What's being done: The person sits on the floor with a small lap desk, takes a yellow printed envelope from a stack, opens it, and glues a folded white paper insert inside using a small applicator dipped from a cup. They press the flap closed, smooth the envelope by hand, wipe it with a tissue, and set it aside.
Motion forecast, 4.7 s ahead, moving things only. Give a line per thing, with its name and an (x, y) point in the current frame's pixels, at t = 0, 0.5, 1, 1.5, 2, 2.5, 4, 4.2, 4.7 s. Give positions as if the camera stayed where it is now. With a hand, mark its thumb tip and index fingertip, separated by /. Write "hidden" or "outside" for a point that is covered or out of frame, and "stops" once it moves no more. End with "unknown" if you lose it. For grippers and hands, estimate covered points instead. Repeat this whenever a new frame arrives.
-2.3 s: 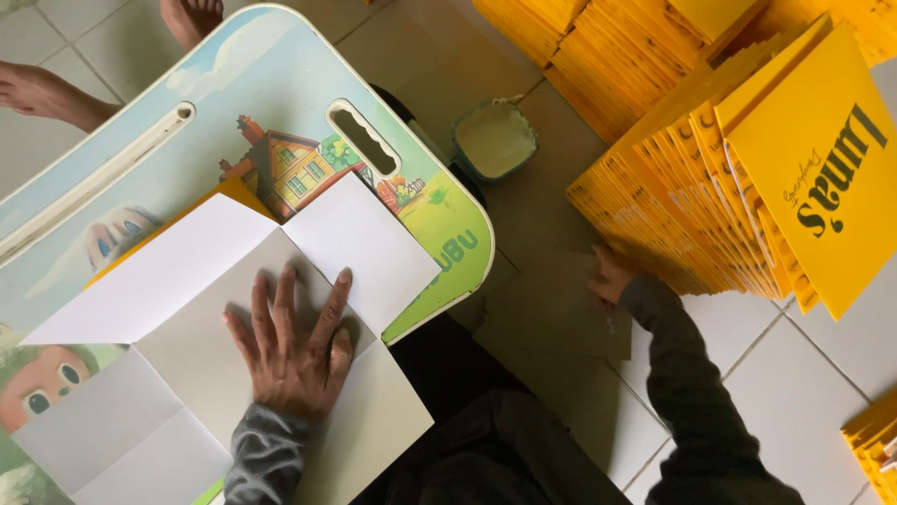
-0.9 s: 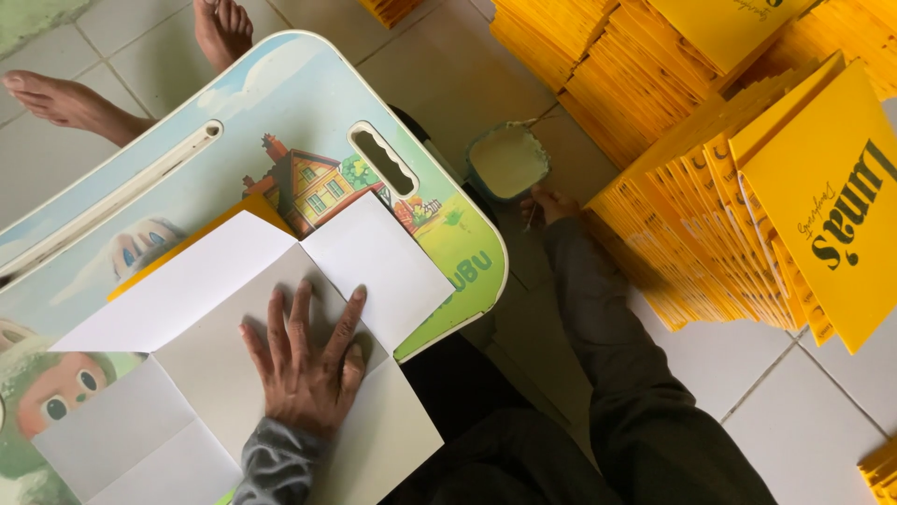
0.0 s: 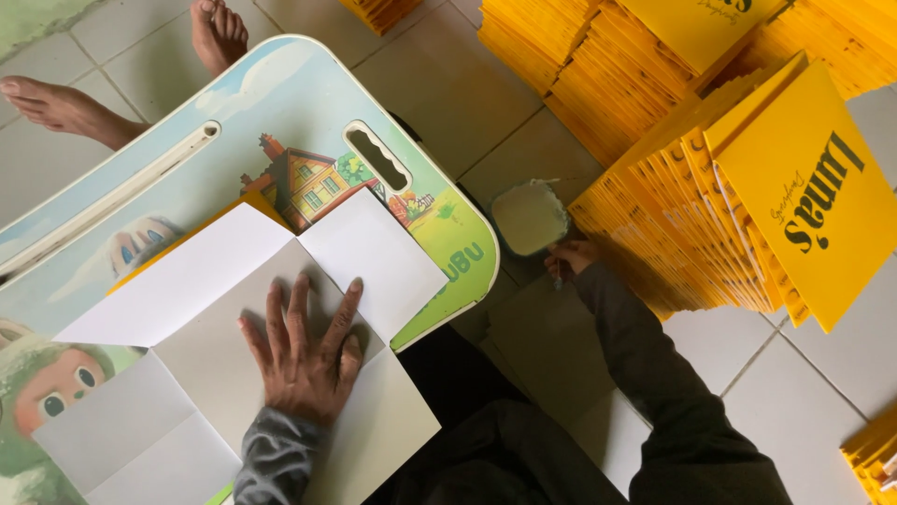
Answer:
small glue cup: (530, 217) (529, 251) stops
thin glue applicator stick: (558, 274) (569, 302) (575, 301) (588, 301) (555, 241) (534, 251) (413, 347) (435, 327) (422, 334)
right hand: (553, 246)/(551, 254) (555, 275)/(555, 283) (562, 273)/(567, 249) (572, 268)/(561, 258) (554, 244)/(558, 243) (544, 253)/(542, 245) (440, 369)/(429, 357) (467, 348)/(448, 339) (448, 353)/(434, 349)

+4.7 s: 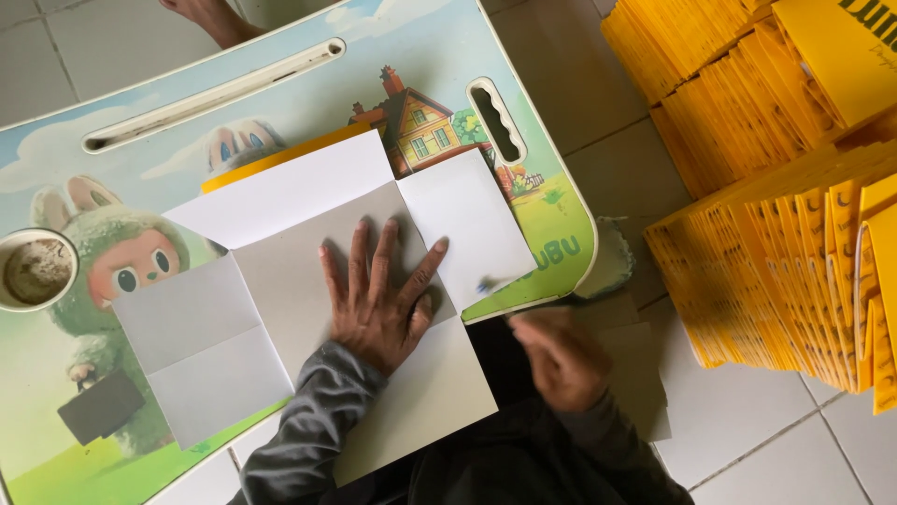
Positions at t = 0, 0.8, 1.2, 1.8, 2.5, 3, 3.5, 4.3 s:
yellow printed paper envelope with white flaps: (345, 290) (347, 287) (353, 290) (327, 309) (339, 290) (339, 289) (341, 275) (345, 281)
thin glue applicator stick: (502, 304) (659, 267) (596, 237) (470, 272) (415, 254) (685, 256) (594, 271) (658, 247)
left hand: (423, 295)/(446, 243) (427, 291)/(417, 235) (435, 301)/(423, 245) (290, 288)/(309, 234) (380, 282)/(374, 237) (403, 290)/(390, 233) (408, 287)/(393, 235) (410, 293)/(396, 242)
right hand: (524, 329)/(511, 322) (702, 289)/(693, 277) (649, 215)/(623, 222) (501, 221)/(477, 245) (438, 205)/(431, 224) (759, 259)/(739, 253) (604, 273)/(601, 268) (712, 252)/(714, 247)

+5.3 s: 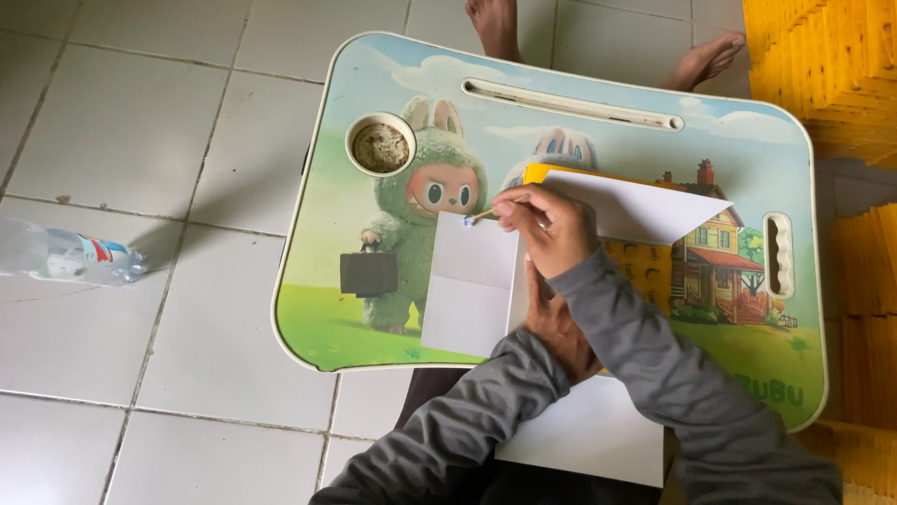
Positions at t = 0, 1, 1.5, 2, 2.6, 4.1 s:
thin glue applicator stick: (485, 216) (458, 219) (457, 215) (459, 210) (454, 236) (760, 407)
left hand: (612, 349)/(613, 298) (625, 335)/(623, 296) (617, 340)/(637, 297) (632, 301)/(606, 261) (653, 304)/(654, 280) (630, 343)/(619, 283)
right hand: (505, 202)/(499, 198) (465, 210)/(458, 206) (469, 210)/(462, 204) (467, 204)/(460, 199) (463, 230)/(454, 226) (770, 418)/(772, 411)

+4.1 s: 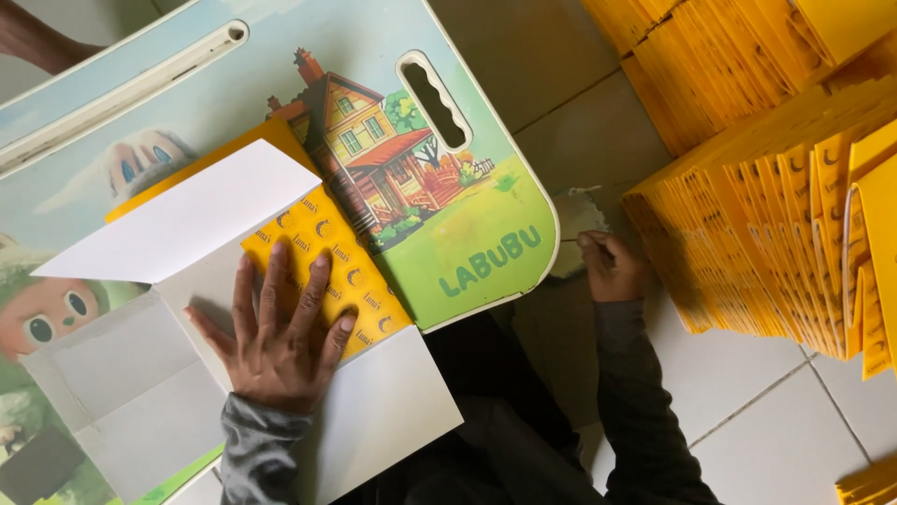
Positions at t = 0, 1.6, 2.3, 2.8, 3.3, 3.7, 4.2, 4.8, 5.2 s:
yellow printed paper envelope with white flaps: (273, 309) (226, 381) (299, 318) (354, 283) (372, 268) (345, 276) (295, 311) (227, 381) (223, 391)
thin glue applicator stick: (573, 240) outside (84, 504) outside outside (149, 497) (173, 461) (323, 275) (322, 276)
left hand: (358, 319)/(319, 258) (181, 433)/(158, 351) (268, 347)/(248, 288) (414, 286)/(377, 255) (436, 268)/(401, 241) (401, 260)/(377, 242) (314, 289)/(310, 279) (275, 422)/(260, 403) outside
right hand: (584, 245)/(584, 236) (90, 499)/(77, 503) (86, 489)/(90, 492) outside outside outside (186, 439)/(183, 461) (346, 236)/(340, 235) (342, 243)/(338, 245)

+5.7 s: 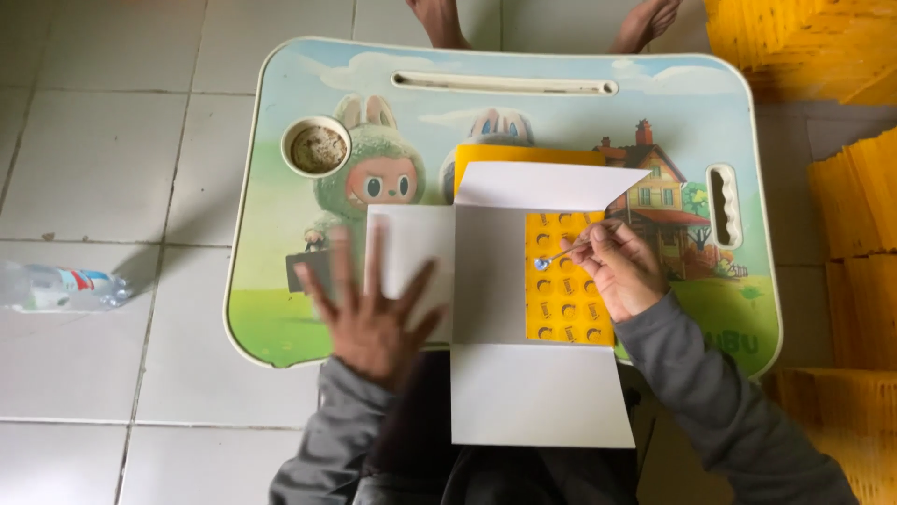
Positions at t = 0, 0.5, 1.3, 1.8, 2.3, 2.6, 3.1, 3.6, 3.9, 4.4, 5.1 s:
yellow printed paper envelope with white flaps: (530, 281) (528, 282) (554, 289) (536, 283) (532, 268) (524, 260) (537, 254) (539, 259) (529, 271) stops
thin glue applicator stick: (566, 252) (565, 255) (567, 260) (574, 254) (699, 309) (790, 362) (724, 352) (725, 364) (745, 382) (646, 208) (622, 171)
left hand: (445, 302)/(434, 260) (466, 302)/(454, 283) (465, 286)/(463, 216) (515, 274)/(517, 241) (555, 269)/(554, 216) (553, 266)/(549, 213) (575, 268)/(565, 212) (581, 270)/(569, 212) (577, 273)/(575, 222) stops
right hand: (600, 236)/(591, 235) (599, 237)/(591, 235) (600, 236)/(590, 236) (604, 231)/(594, 235) (770, 314)/(759, 290) (822, 392)/(822, 384) (731, 358)/(733, 354) (744, 373)/(740, 367) (776, 389)/(773, 386) (683, 198)/(679, 195) (653, 154)/(645, 159)

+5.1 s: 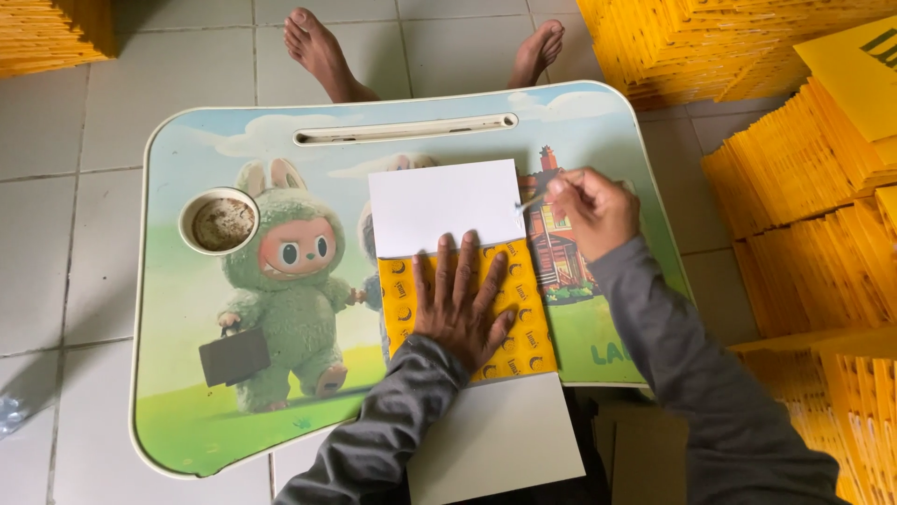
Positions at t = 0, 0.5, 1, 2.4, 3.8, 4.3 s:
yellow printed paper envelope with white flaps: (465, 316) (467, 316) (465, 313) (469, 318) (480, 308) (483, 304)
thin glue applicator stick: (534, 201) (522, 158) (530, 191) (483, 164) (714, 345) (669, 350)
right hand: (558, 183)/(552, 187) (548, 140)/(541, 147) (551, 173)/(544, 178) (492, 150)/(484, 150) (733, 352)/(732, 349) (676, 353)/(676, 349)

